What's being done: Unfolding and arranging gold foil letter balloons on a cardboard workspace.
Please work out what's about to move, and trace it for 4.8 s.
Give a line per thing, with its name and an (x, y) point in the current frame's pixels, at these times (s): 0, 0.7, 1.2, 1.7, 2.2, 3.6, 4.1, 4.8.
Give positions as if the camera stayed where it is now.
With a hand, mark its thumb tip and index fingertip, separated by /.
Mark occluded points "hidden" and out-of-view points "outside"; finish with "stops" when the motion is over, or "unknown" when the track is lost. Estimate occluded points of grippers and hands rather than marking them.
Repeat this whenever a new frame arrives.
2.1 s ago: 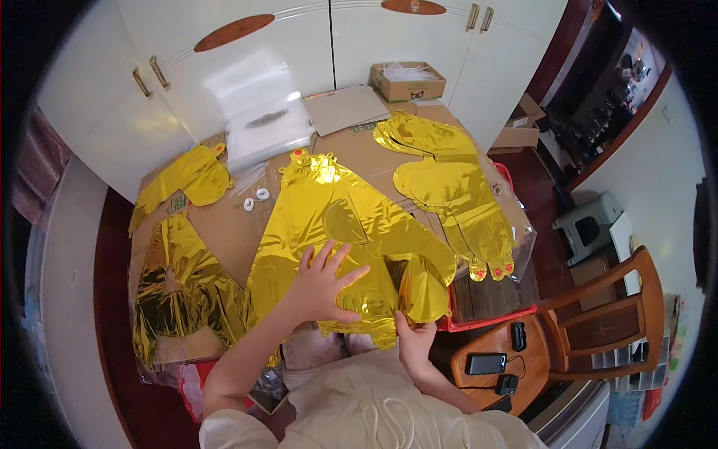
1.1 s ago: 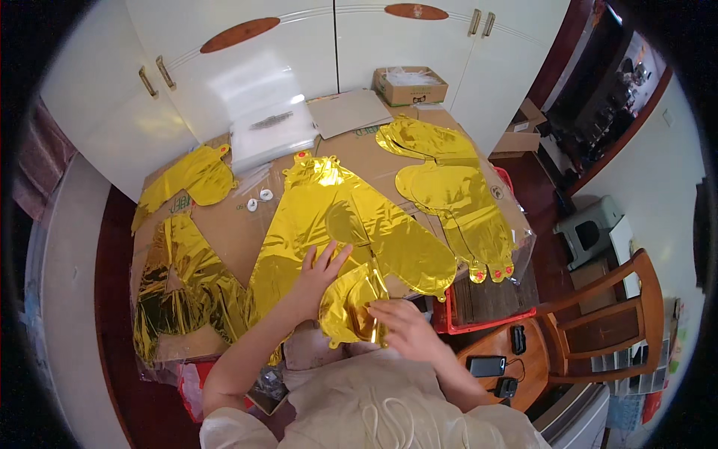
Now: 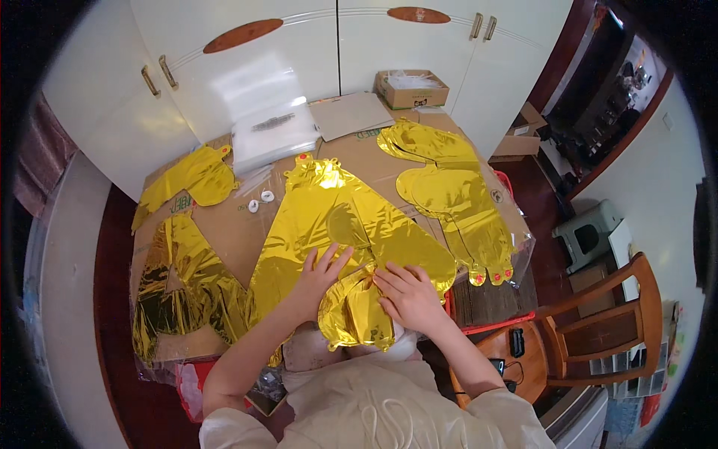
gold foil letter A balloon stack: (348, 247) (346, 246) (346, 248) (347, 249) (349, 249) (339, 233) stops
left hand: (346, 307)/(357, 268) (363, 287)/(373, 267) (365, 295)/(375, 265) (368, 295)/(376, 266) (369, 296)/(376, 266) (373, 286)/(378, 256) (362, 267)/(366, 238) (362, 265)/(367, 237)
right hand: (382, 299)/(379, 279) (379, 302)/(377, 280) (391, 309)/(387, 319) (387, 323)/(383, 332) (401, 325)/(400, 324) (330, 159)/(328, 154) (325, 149)/(331, 139) (381, 274)/(376, 260)

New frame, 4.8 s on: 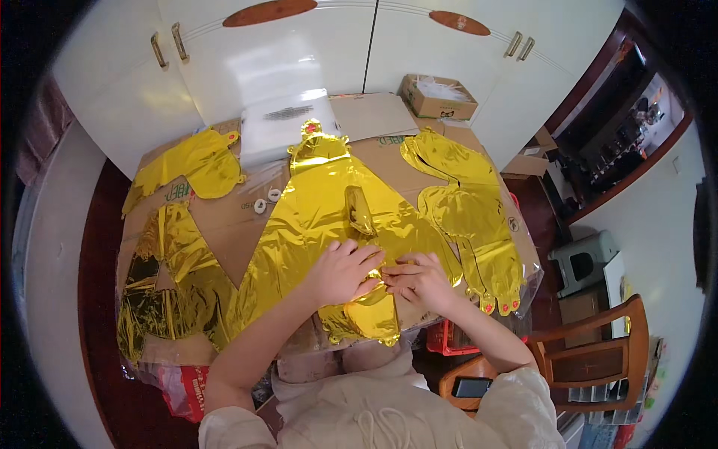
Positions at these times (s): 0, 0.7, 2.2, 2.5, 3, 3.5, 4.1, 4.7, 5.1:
left hand: (373, 283)/(380, 255) (372, 283)/(379, 254) (366, 284)/(380, 263) (367, 284)/(381, 262) (350, 271)/(365, 250) (121, 297)/(112, 291) (135, 286)/(122, 275) (263, 294)/(237, 275) (270, 300)/(246, 277)
right hand: (391, 294)/(387, 279) (399, 325)/(387, 285) (381, 314)/(378, 279) (384, 321)/(380, 285) (453, 260)/(454, 229) (510, 219)/(515, 206) (496, 218)/(506, 192) (358, 238)/(353, 215) unknown

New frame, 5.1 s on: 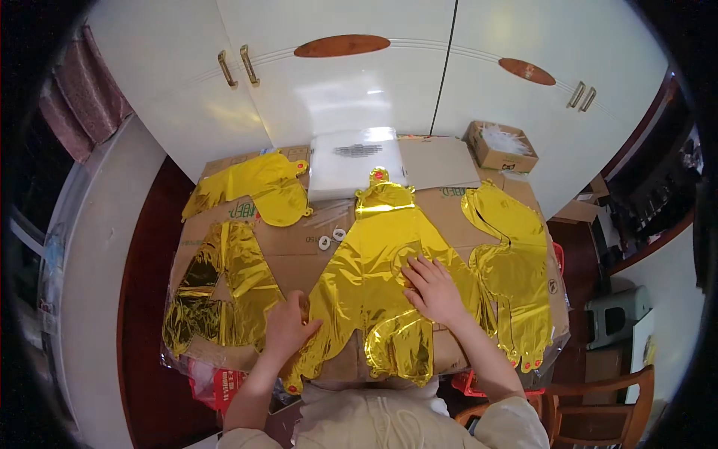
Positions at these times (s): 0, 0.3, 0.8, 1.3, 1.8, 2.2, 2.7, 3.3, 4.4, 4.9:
left hand: (321, 326)/(302, 302) (319, 324)/(295, 290) (342, 258)/(334, 237) (363, 204)/(356, 200) (362, 204)/(359, 203) (360, 206)/(358, 201) (318, 331)/(296, 299) (309, 341)/(294, 330) (395, 324)/(384, 300) (363, 276)/(350, 247)

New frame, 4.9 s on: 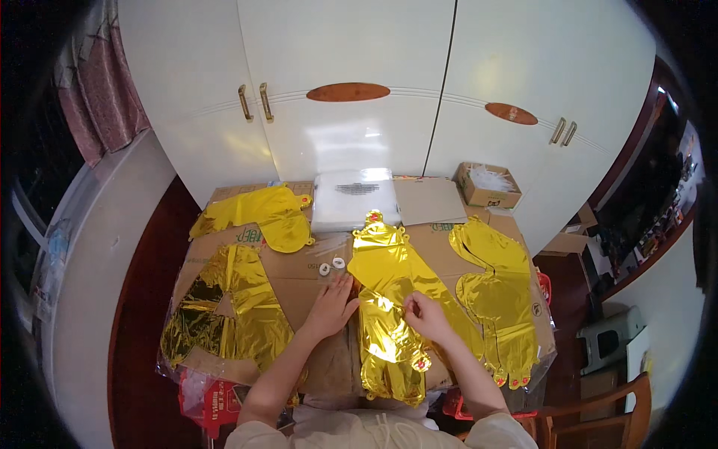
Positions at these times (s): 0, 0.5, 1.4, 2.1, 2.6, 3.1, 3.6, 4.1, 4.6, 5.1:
left hand: (357, 302)/(346, 276) (363, 299)/(355, 273) (365, 299)/(356, 269) (368, 322)/(360, 276) (365, 327)/(358, 276) (364, 328)/(359, 276) (364, 321)/(355, 272) (367, 295)/(354, 263) (359, 339)/(359, 321) (359, 298)/(353, 279)
right hand: (407, 313)/(407, 305) (410, 313)/(409, 304) (420, 320)/(417, 311) (417, 322)/(414, 313) (418, 322)/(413, 314) (379, 355)/(369, 342) (379, 366)/(363, 351) stops

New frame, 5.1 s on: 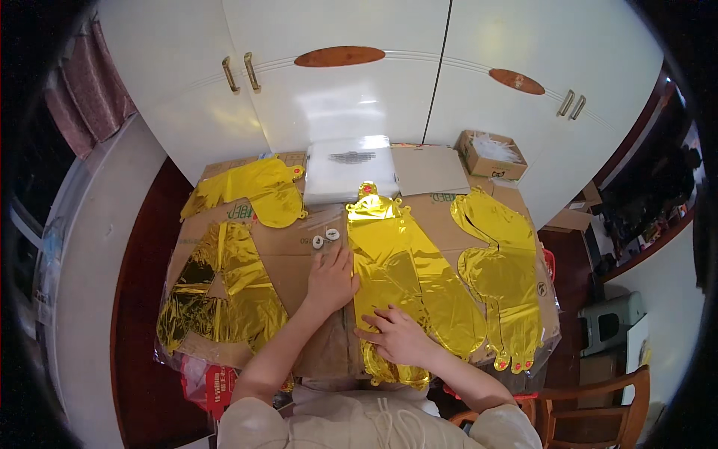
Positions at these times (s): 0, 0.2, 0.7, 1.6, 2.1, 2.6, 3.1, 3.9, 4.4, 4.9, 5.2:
left hand: (355, 273)/(349, 253) (357, 267)/(349, 245) (366, 258)/(353, 229) (382, 304)/(371, 261) (382, 307)/(372, 264) (384, 305)/(372, 264) (390, 309)/(382, 263) (409, 326)/(422, 291) (408, 332)/(423, 296) (398, 340)/(417, 308) (377, 319)/(385, 286)

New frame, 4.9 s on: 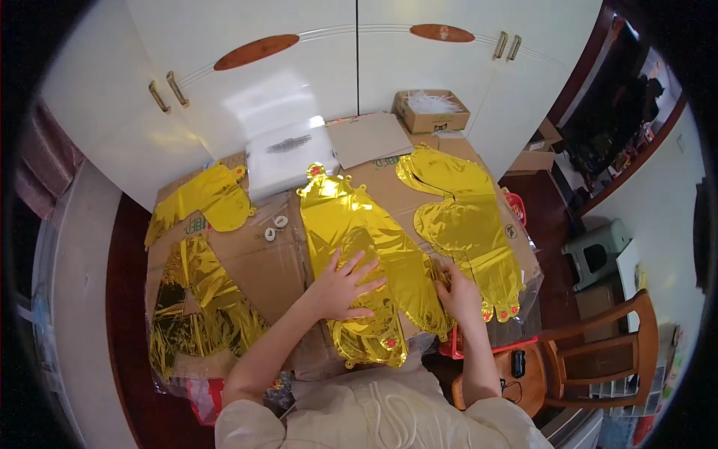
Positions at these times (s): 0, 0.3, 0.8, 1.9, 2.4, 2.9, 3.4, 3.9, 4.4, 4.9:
left hand: (372, 314)/(383, 278) (346, 297)/(345, 263) (324, 314)/(329, 287) (328, 327)/(331, 296) (333, 333)/(337, 298) (337, 336)/(337, 299) (340, 333)/(331, 294) (337, 328)/(326, 288) (336, 328)/(329, 288) (338, 331)/(332, 289)
right hand: (437, 283)/(446, 268) (409, 298)/(411, 278) (390, 295)/(389, 272) (409, 262)/(403, 242) (381, 254)/(376, 231) (332, 276)/(318, 253) (323, 252)/(312, 230) (335, 250)/(342, 232) (347, 254)/(353, 246) (344, 251)/(350, 247)

